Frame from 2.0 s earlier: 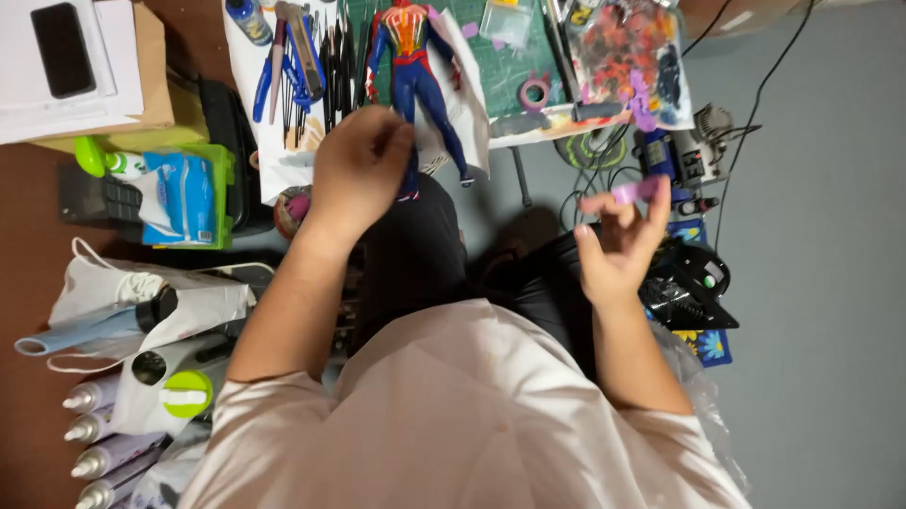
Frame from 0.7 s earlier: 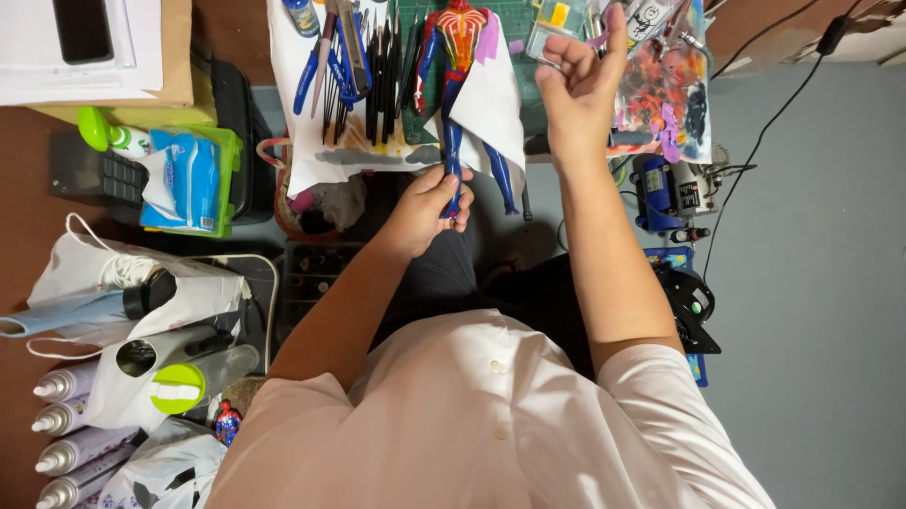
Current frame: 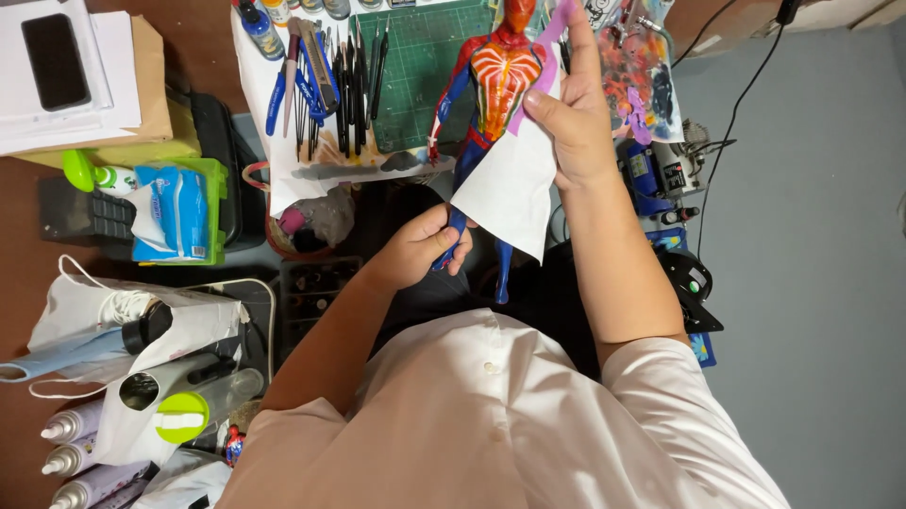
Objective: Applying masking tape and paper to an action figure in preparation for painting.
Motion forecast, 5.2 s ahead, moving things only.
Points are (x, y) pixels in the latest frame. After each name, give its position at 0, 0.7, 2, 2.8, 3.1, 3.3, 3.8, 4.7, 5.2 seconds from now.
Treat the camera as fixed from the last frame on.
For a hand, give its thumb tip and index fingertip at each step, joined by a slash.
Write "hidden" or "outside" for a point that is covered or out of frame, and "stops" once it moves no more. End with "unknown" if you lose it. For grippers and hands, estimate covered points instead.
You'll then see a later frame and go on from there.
Spider-Man action figure: (488, 130) (511, 162) (476, 173) (480, 184) (481, 184) (482, 184) (482, 186) (488, 194) (488, 194)
white masking paper: (512, 191) (518, 222) (499, 232) (517, 210) (519, 211) (520, 209) (505, 228) (510, 236) (506, 248)
strip of purple masking tape: (561, 20) (578, 63) (606, 145) (520, 244) (534, 248) (533, 248) (531, 238) (554, 217) (549, 220)
left hand: (458, 229)/(472, 233) (461, 221)/(482, 175) (473, 207)/(480, 171) (488, 205)/(487, 188) (489, 209)/(486, 194) (489, 208)/(486, 192) (485, 207)/(483, 189) (489, 219)/(488, 196) (491, 219)/(489, 197)
right hand: (524, 96)/(571, 2) (536, 159)/(597, 46) (517, 197)/(643, 135) (499, 257)/(518, 246) (511, 260)/(536, 250) (511, 258)/(533, 248) (489, 268)/(513, 234) (493, 274)/(550, 216) (478, 278)/(548, 221)

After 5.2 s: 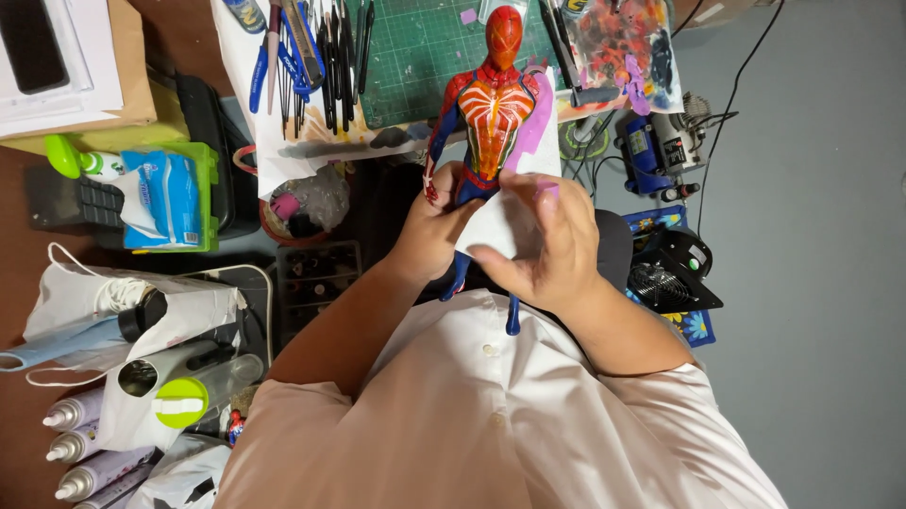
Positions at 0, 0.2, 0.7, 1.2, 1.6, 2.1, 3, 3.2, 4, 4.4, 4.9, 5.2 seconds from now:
Spider-Man action figure: (484, 167) (484, 165) (478, 170) (471, 174) (481, 177) (468, 172) (485, 181) (484, 181) (471, 170) (468, 155) (475, 159) (475, 159)
white masking paper: (503, 222) (497, 225) (495, 227) (506, 223) (510, 224) (501, 223) (522, 220) (520, 219) (512, 208) (504, 205) (509, 199) (508, 196)
strip of purple masking tape: (546, 189) (535, 204) (524, 215) (545, 194) (555, 192) (544, 189) (575, 169) (572, 167) (551, 181) (541, 169) (530, 179) (533, 178)
left hand: (487, 193)/(485, 171) (485, 200)/(490, 179) (483, 217)/(498, 169) (480, 209)/(466, 160) (498, 216)/(487, 169) (501, 207)/(485, 167) (513, 217)/(499, 187) (507, 214)/(494, 186) (501, 202)/(482, 163) (507, 190)/(478, 154) (488, 174)/(480, 143) (482, 185)/(487, 150)
right hand: (475, 253)/(545, 189) (466, 267)/(524, 207) (472, 276)/(512, 223) (482, 266)/(560, 187) (485, 264)/(566, 187) (469, 265)/(543, 184) (494, 245)/(592, 149) (494, 245)/(591, 149) (477, 248)/(546, 175) (478, 245)/(541, 165) (489, 235)/(535, 173) (490, 224)/(534, 172)

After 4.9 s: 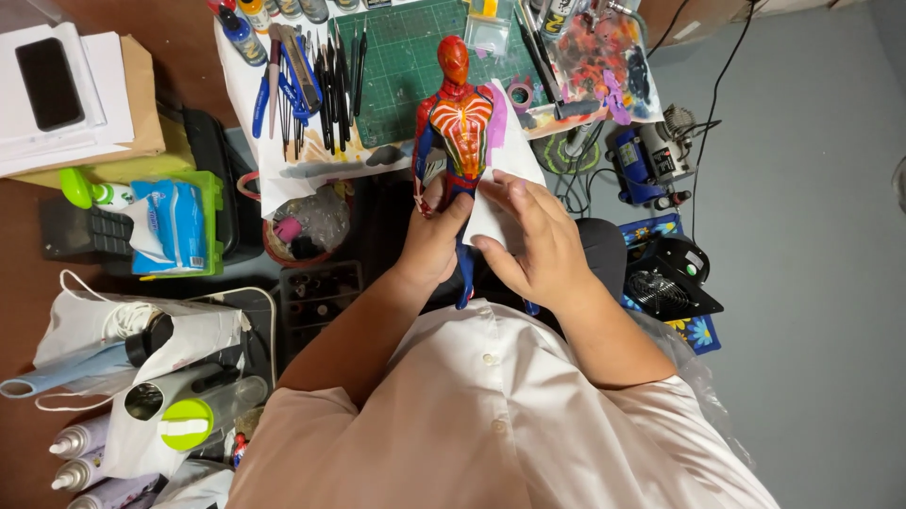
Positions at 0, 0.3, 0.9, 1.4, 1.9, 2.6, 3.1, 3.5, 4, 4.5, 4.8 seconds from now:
Spider-Man action figure: (463, 170) (464, 170) (461, 177) (461, 182) (475, 194) (482, 196) (486, 192) (482, 185) stops
white masking paper: (495, 205) (495, 203) (503, 202) (505, 210) (515, 226) (517, 231) (508, 249) (501, 237) hidden hidden hidden
strip of purple masking tape: (512, 184) (516, 183) (552, 195) (583, 207) (561, 210) (553, 210) (497, 220) (487, 208) (485, 204) (490, 202) (505, 202)
left hand: (476, 183)/(467, 155) (471, 194)/(475, 162) (491, 208)/(476, 183) (485, 216)/(475, 194) (495, 235)/(487, 188) (497, 234)/(493, 192) (504, 231)/(498, 187) (500, 220)/(487, 174) (495, 218)/(484, 183) (489, 210)/(483, 191) (488, 213)/(485, 191)
right hand: (479, 239)/(516, 177) (480, 229)/(516, 176) (493, 239)/(525, 177) (588, 222)/(584, 188) (566, 211)/(584, 161) (547, 202)/(543, 206) (499, 215)/(515, 190) (495, 206)/(515, 191) (492, 202)/(514, 190) (490, 200)/(520, 185) (482, 200)/(523, 183)

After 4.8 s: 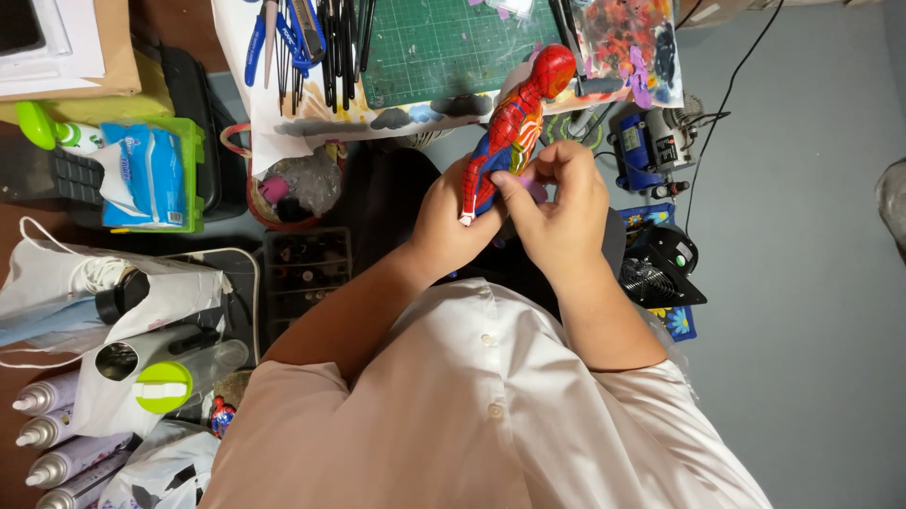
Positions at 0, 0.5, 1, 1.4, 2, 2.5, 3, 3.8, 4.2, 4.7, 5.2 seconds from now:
Spider-Man action figure: (504, 153) (484, 159) (489, 166) (489, 167) (488, 173) (491, 176) (489, 179) (492, 175) (506, 165) (502, 159) (486, 139)
white masking paper: hidden (516, 160) (517, 214) (519, 215) (522, 225) (522, 231) (526, 231) (547, 155) (548, 142) (536, 171) (528, 135)
strip of purple masking tape: (524, 178) (505, 183) (500, 189) (505, 190) (513, 204) (512, 208) (511, 205) (508, 198) (513, 190) (511, 183) (497, 160)
left hand: (502, 189)/(500, 164) (503, 196)/(486, 150) (514, 215)/(504, 180) (510, 207)/(501, 181) (513, 219)/(502, 198) (507, 217)/(502, 192) (512, 219)/(503, 196) (512, 207)/(506, 189) (525, 187)/(516, 149) (514, 182)/(503, 147) (509, 185)/(497, 148)
right hand: (499, 174)/(546, 159) (508, 194)/(531, 183) (527, 176)/(528, 186) (535, 184)/(536, 196) (534, 184)/(539, 199) (526, 182)/(537, 197) (522, 192)/(550, 179) (515, 197)/(534, 171) (511, 186)/(536, 168) (491, 188)/(530, 169) (516, 175)/(521, 151)

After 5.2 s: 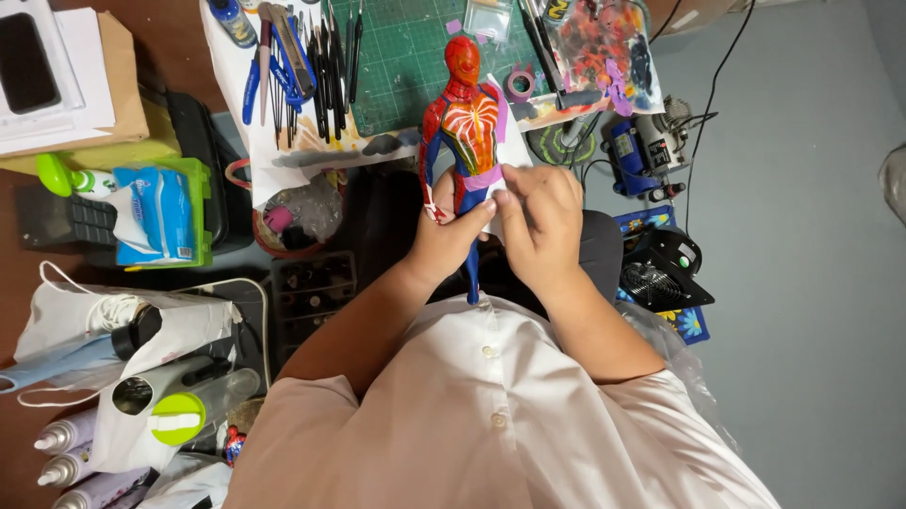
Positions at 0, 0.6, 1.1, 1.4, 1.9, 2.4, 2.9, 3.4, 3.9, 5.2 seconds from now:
Spider-Man action figure: (473, 158) (467, 166) (470, 165) (473, 167) (471, 171) (482, 166) (484, 166) (470, 171) (471, 166) (510, 192)
white masking paper: (511, 153) (506, 160) (510, 157) (516, 163) (515, 167) (518, 161) (518, 161) (515, 175) (529, 169) (534, 246)
strip of purple masking tape: (481, 178) (472, 183) (478, 184) (481, 186) (481, 192) (498, 184) (493, 185) (471, 184) (472, 185) (510, 204)
left hand: (498, 200)/(484, 167) (489, 198)/(480, 179) (491, 202)/(484, 185) (493, 206)/(485, 188) (500, 206)/(481, 171) (502, 200)/(487, 158) (492, 205)/(486, 168) (488, 201)/(484, 185) (490, 210)/(485, 199) (520, 234)/(521, 203)
right hand: (501, 191)/(503, 168) (483, 220)/(490, 175) (491, 218)/(497, 171) (495, 221)/(501, 177) (488, 235)/(499, 181) (480, 235)/(484, 185) (480, 236)/(478, 190) (502, 227)/(502, 182) (494, 232)/(499, 192) (536, 182)/(566, 115)

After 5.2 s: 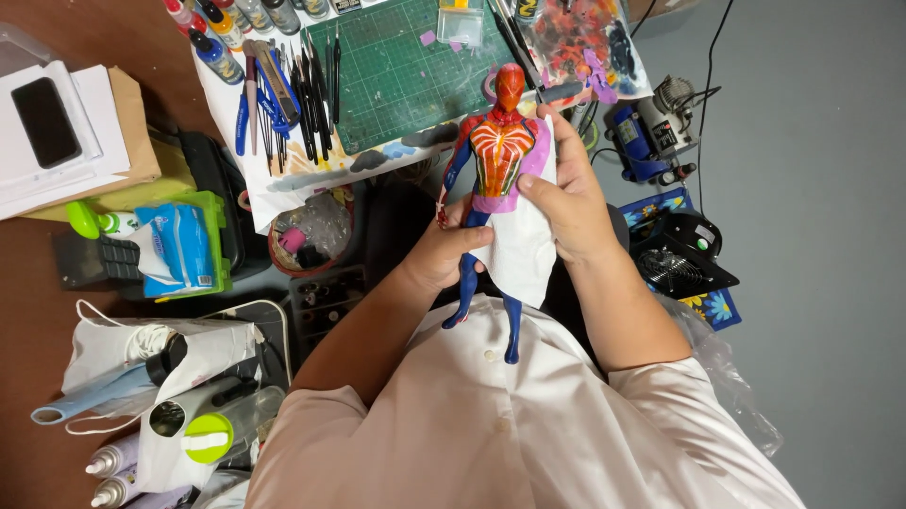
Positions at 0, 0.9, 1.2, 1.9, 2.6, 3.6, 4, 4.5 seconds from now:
Spider-Man action figure: (493, 192) (490, 193) (496, 202) (494, 196) (403, 116) (374, 67) (370, 62) (377, 57)
white masking paper: (522, 243) (522, 246) (525, 254) (523, 241) (447, 156) (413, 100) (404, 99) (403, 95)
strip of purple masking tape: (494, 204) (492, 204) (496, 215) (493, 209) (406, 121) (374, 66) (367, 63) (377, 57)
left hand: (507, 233)/(506, 202) (502, 231)/(502, 206) (507, 239)/(506, 215) (501, 238)/(500, 206) (407, 169)/(413, 145) (377, 171)/(365, 132) (370, 164)/(363, 127) (373, 162)/(364, 124)
right hand: (516, 179)/(541, 109) (523, 161)/(532, 115) (539, 162)/(548, 110) (538, 132)/(523, 104) (433, 58)/(431, 40) (396, 22)/(388, 1) (399, 31)/outside (418, 92)/(419, 63)

